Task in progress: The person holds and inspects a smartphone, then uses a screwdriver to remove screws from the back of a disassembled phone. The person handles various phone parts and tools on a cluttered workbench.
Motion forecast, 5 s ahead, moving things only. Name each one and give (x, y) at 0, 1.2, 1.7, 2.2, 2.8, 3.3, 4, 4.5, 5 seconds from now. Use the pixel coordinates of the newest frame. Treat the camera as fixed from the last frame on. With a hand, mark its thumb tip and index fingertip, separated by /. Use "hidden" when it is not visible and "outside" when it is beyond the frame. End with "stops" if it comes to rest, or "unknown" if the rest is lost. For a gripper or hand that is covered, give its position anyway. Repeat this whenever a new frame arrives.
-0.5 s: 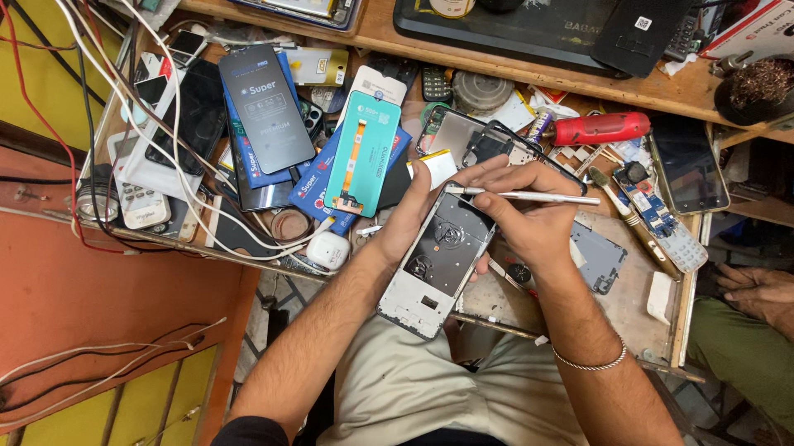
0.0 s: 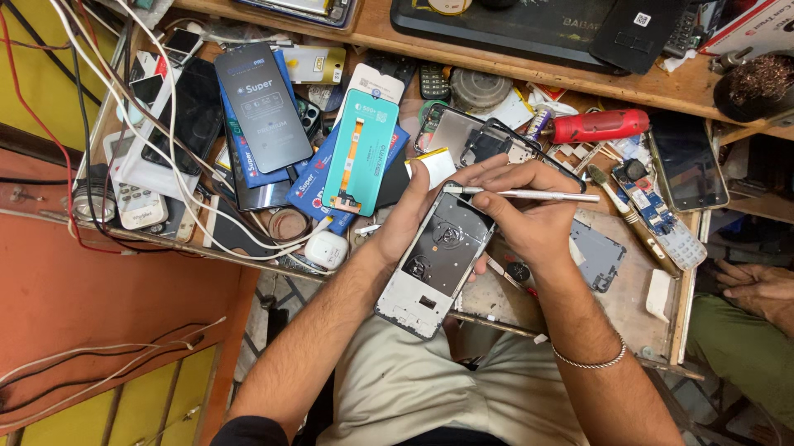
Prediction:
grey and black smartphone mid-frame: (434, 265) (439, 261) (433, 269) (427, 263) (422, 267) (419, 264) (416, 267) (419, 267) (459, 176)
slim silver precision knife tool: (522, 195) (524, 196) (520, 190) (518, 189) (519, 189) (520, 185) (518, 186) (570, 189) (576, 196)
left hand: (407, 151)/(502, 162) (405, 164)/(497, 164) (425, 164)/(501, 171) (406, 154)/(501, 169) (424, 162)/(497, 177) (422, 159)/(496, 184) (419, 161)/(493, 189) (420, 166)/(490, 182) (398, 144)/(489, 139)
right hand: (479, 194)/(494, 190) (481, 189)/(495, 189) (480, 193)/(495, 187) (479, 183)/(492, 183) (477, 195)/(492, 193) (485, 186)/(495, 186) (482, 189)/(492, 185) (528, 169)/(510, 159) (528, 173)/(551, 171)

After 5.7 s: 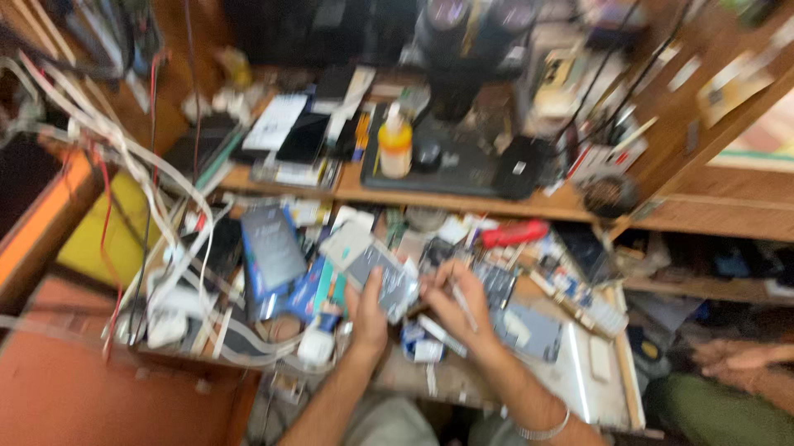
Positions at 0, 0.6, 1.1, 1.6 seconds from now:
grey and black smartphone mid-frame: (370, 269) (360, 274) (354, 273) (338, 274)
slim silver precision knife tool: (463, 304) (465, 290) (462, 300) (487, 273)
left hand: (377, 271)/(383, 255) (374, 276)/(380, 251) (370, 273)/(373, 249) (364, 271)/(345, 247)
right hand: (425, 288)/(439, 284) (449, 264)/(442, 249) (431, 283)/(425, 265) (456, 267)/(454, 277)

